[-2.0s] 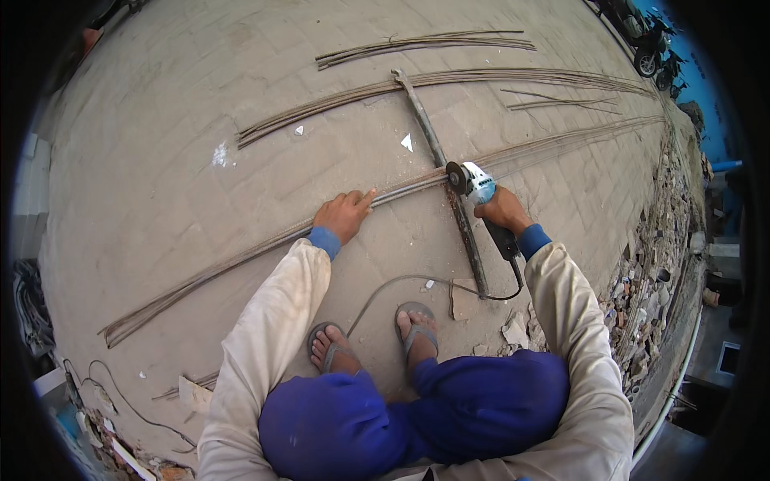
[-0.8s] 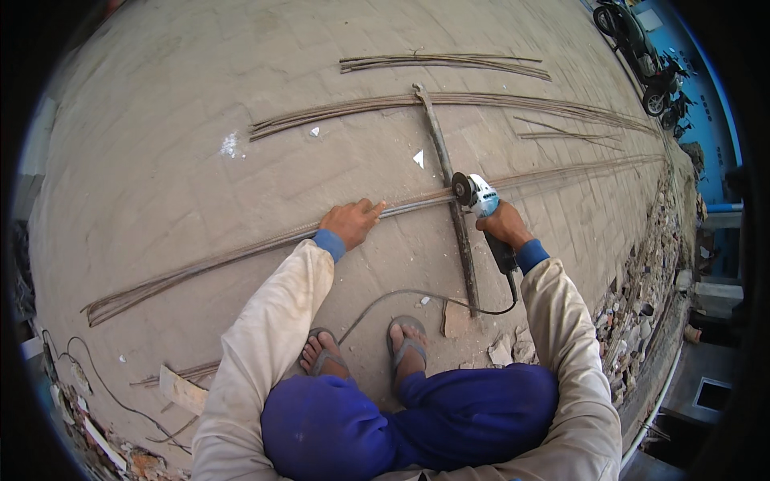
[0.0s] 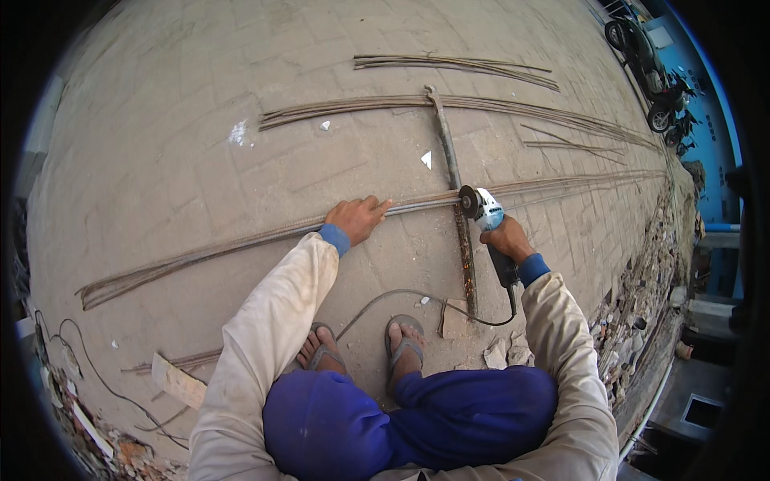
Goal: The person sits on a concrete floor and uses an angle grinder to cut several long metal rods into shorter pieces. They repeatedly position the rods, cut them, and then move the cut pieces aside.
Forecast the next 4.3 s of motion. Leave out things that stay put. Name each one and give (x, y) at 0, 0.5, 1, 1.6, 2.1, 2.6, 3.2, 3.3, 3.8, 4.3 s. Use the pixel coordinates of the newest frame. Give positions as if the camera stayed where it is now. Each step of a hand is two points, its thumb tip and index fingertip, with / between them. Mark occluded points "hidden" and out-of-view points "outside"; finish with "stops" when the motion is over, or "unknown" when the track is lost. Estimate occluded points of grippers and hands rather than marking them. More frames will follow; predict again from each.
bundle of metal rods: (301, 228) (301, 229) (302, 228) (294, 231) (292, 231) (290, 231) (292, 231) (291, 231) (291, 230) (281, 233)

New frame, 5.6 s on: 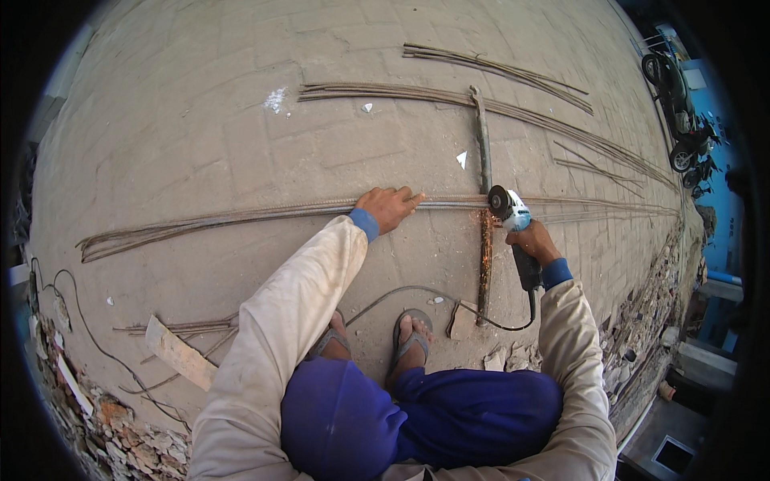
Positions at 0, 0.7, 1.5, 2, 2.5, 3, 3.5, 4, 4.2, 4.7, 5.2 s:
angle grinder: (519, 226) (519, 225) (520, 227) (518, 226) (524, 244) (530, 273) (523, 299) (526, 312) (531, 326) (522, 340) (516, 342)
bundle of metal rods: (307, 210) (310, 210) (309, 210) (309, 210) (316, 210) (331, 214) (331, 214) (331, 214) (331, 214) (301, 213) (264, 213)
left hand: (409, 212)/(421, 196) (411, 213)/(422, 197) (410, 213)/(420, 196) (411, 215)/(420, 200) (405, 212)/(413, 197) (444, 282)/(444, 270) (457, 326)/(446, 308) (430, 312)/(435, 289) (338, 245)/(342, 216) (294, 229)/(297, 191) (311, 221)/(309, 193)
right hand: (509, 239)/(518, 235) (509, 239)/(518, 234) (507, 239)/(518, 235) (509, 240)/(517, 235) (511, 252)/(516, 248) (513, 247)/(510, 249) (505, 258)/(499, 259) (518, 284)/(512, 284) (532, 308)/(525, 308) (522, 321)/(516, 325) (513, 312)/(510, 316)

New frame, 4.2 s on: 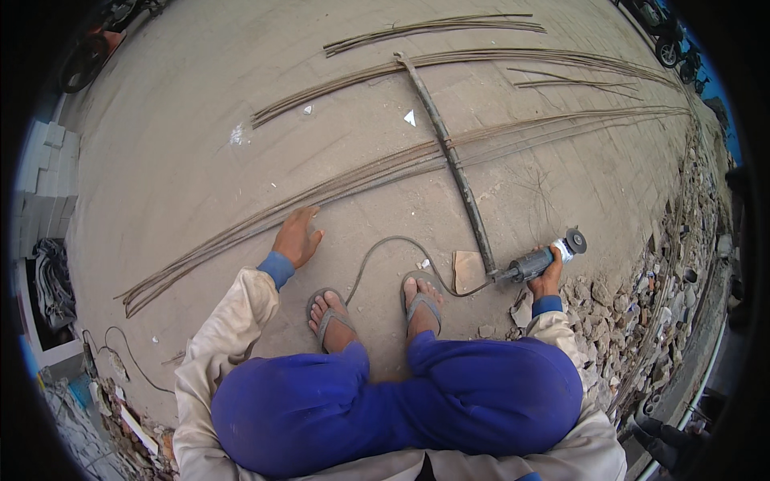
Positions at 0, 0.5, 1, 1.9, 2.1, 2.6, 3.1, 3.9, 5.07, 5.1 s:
angle grinder: (544, 259) (545, 280) (543, 278) (546, 278) (525, 278) stops
bundle of metal rods: (289, 208) (280, 215) (254, 225) (259, 221) (260, 220) (266, 219) (252, 228) (255, 223) (290, 171) (290, 171)
left hand: (319, 233)/(315, 207) (285, 233)/(278, 201) (296, 221)/(289, 199) (293, 216)/(288, 199) (288, 215)/(285, 198) (289, 210)/(287, 198) (288, 209)/(287, 202) (243, 239)/(238, 226) (284, 180)/(287, 148) (296, 172)/(302, 140)
right hand: (551, 244)/(544, 246) (546, 262)/(543, 268) (533, 255)/(534, 261) (522, 267)/(541, 261) (513, 266)/(529, 249) (396, 177)/(383, 161) (354, 185)/(353, 169) (350, 193)/(349, 170) (478, 117)/(484, 117) (491, 114)/(497, 118)

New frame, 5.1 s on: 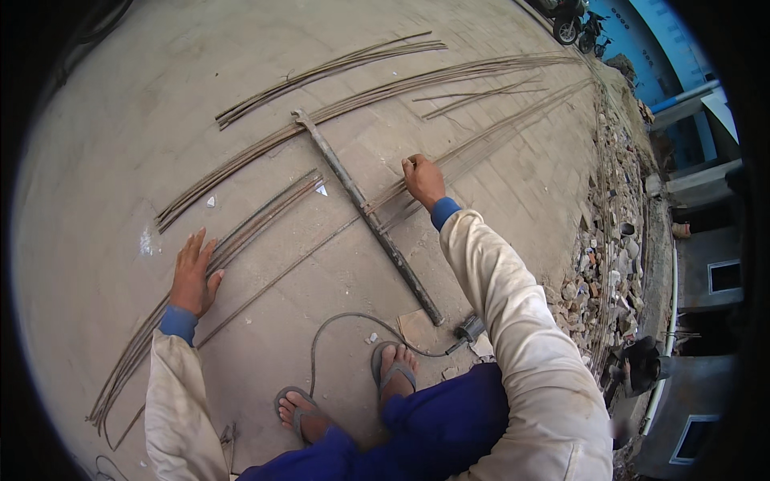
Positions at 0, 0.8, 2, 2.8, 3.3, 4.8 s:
bundle of metal rods: (202, 272) (202, 272) (202, 272) (202, 272) (202, 272) (190, 283)
bundle of long metal rods: (499, 130) (499, 130) (499, 130) (499, 130) (499, 130) (488, 143)
small bunch of short metal rods: (479, 95) (474, 102) (464, 110) (403, 190) (212, 312) (194, 286)
left hand: (215, 275)/(213, 240) (280, 200)/(268, 186) (284, 201)/(270, 185) (274, 300)/(260, 303) (151, 386)/(144, 381) (179, 320)/(169, 306)
right hand: (403, 160)/(410, 162) (435, 102)/(451, 121) (423, 136)/(421, 138) (301, 317)/(304, 307) (351, 207)/(343, 196) (409, 175)/(425, 196)

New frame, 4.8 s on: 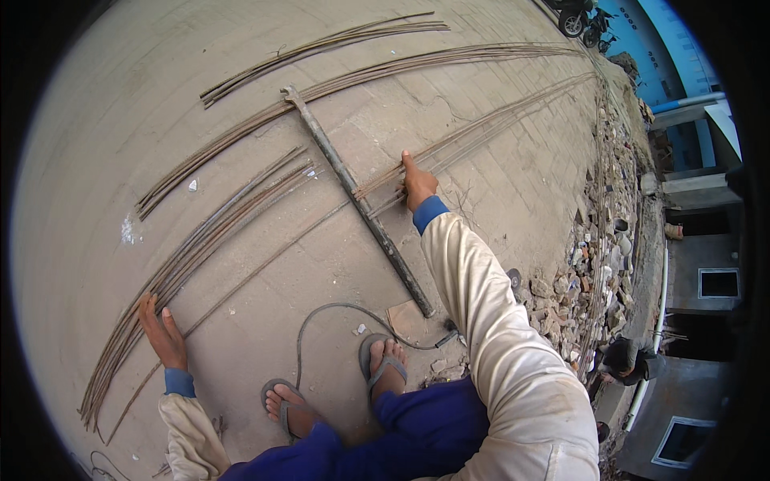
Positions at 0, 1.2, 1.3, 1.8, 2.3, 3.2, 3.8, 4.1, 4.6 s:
bundle of long metal rods: (487, 129) (460, 161) (411, 187) (320, 255) (258, 309) (258, 299) (263, 284) (264, 282) (269, 264)
single metal rod with bent end: (235, 290) (235, 290) (235, 290) (235, 290) (235, 290) (206, 301) (203, 291) stops
left hand: (162, 310)/(152, 296) (371, 239)/(349, 233) (337, 258)/(317, 252) (181, 390)/(169, 386) (142, 425)/(134, 423) (185, 380)/(172, 367) (195, 365)/(183, 353) (193, 364)/(180, 353) (195, 362)/(178, 347)
right hand: (403, 158)/(419, 180) (242, 313)/(252, 295) (234, 369)/(236, 352) (355, 237)/(359, 224) (268, 321)/(277, 295) (221, 314)/(219, 294) (227, 297)/(228, 291) (235, 297)/(239, 291) (244, 293)/(251, 288)

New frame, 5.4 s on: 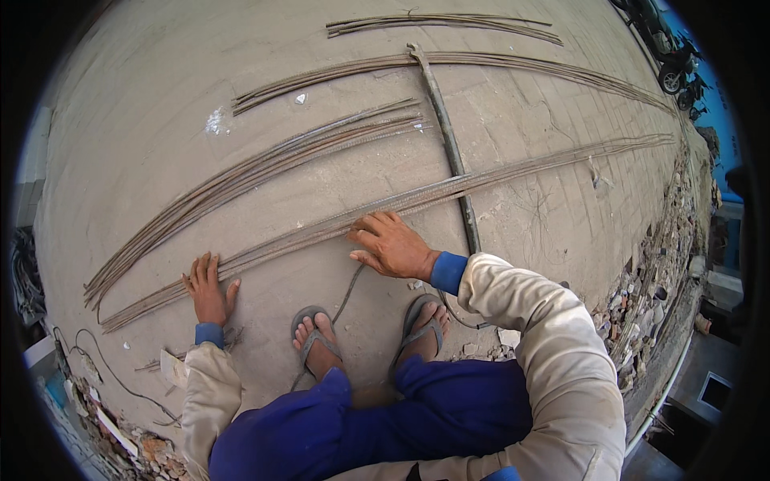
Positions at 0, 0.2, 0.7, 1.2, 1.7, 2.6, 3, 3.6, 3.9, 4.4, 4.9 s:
angle grinder: (531, 302) (531, 302) (533, 286) (537, 280) (489, 239) (524, 229) (517, 210) (509, 204) (509, 195) (510, 197) (513, 202)
left hand: (235, 284)/(214, 257) (246, 274)/(230, 240) (334, 243)/(325, 210) (387, 304)/(380, 268) (478, 306)/(459, 267) (513, 302)/(502, 281) (470, 253)/(462, 232) (407, 207)/(384, 197) stops
right hand: (351, 256)/(349, 235) (462, 280)/(466, 271) (542, 273)/(537, 278) (531, 262)/(521, 263) (489, 243)/(496, 237) (515, 234)/(515, 234) (508, 217)/(513, 211) (500, 215)/(511, 206) (497, 209)/(509, 200) (500, 211)/(511, 201) (504, 216)/(513, 208)

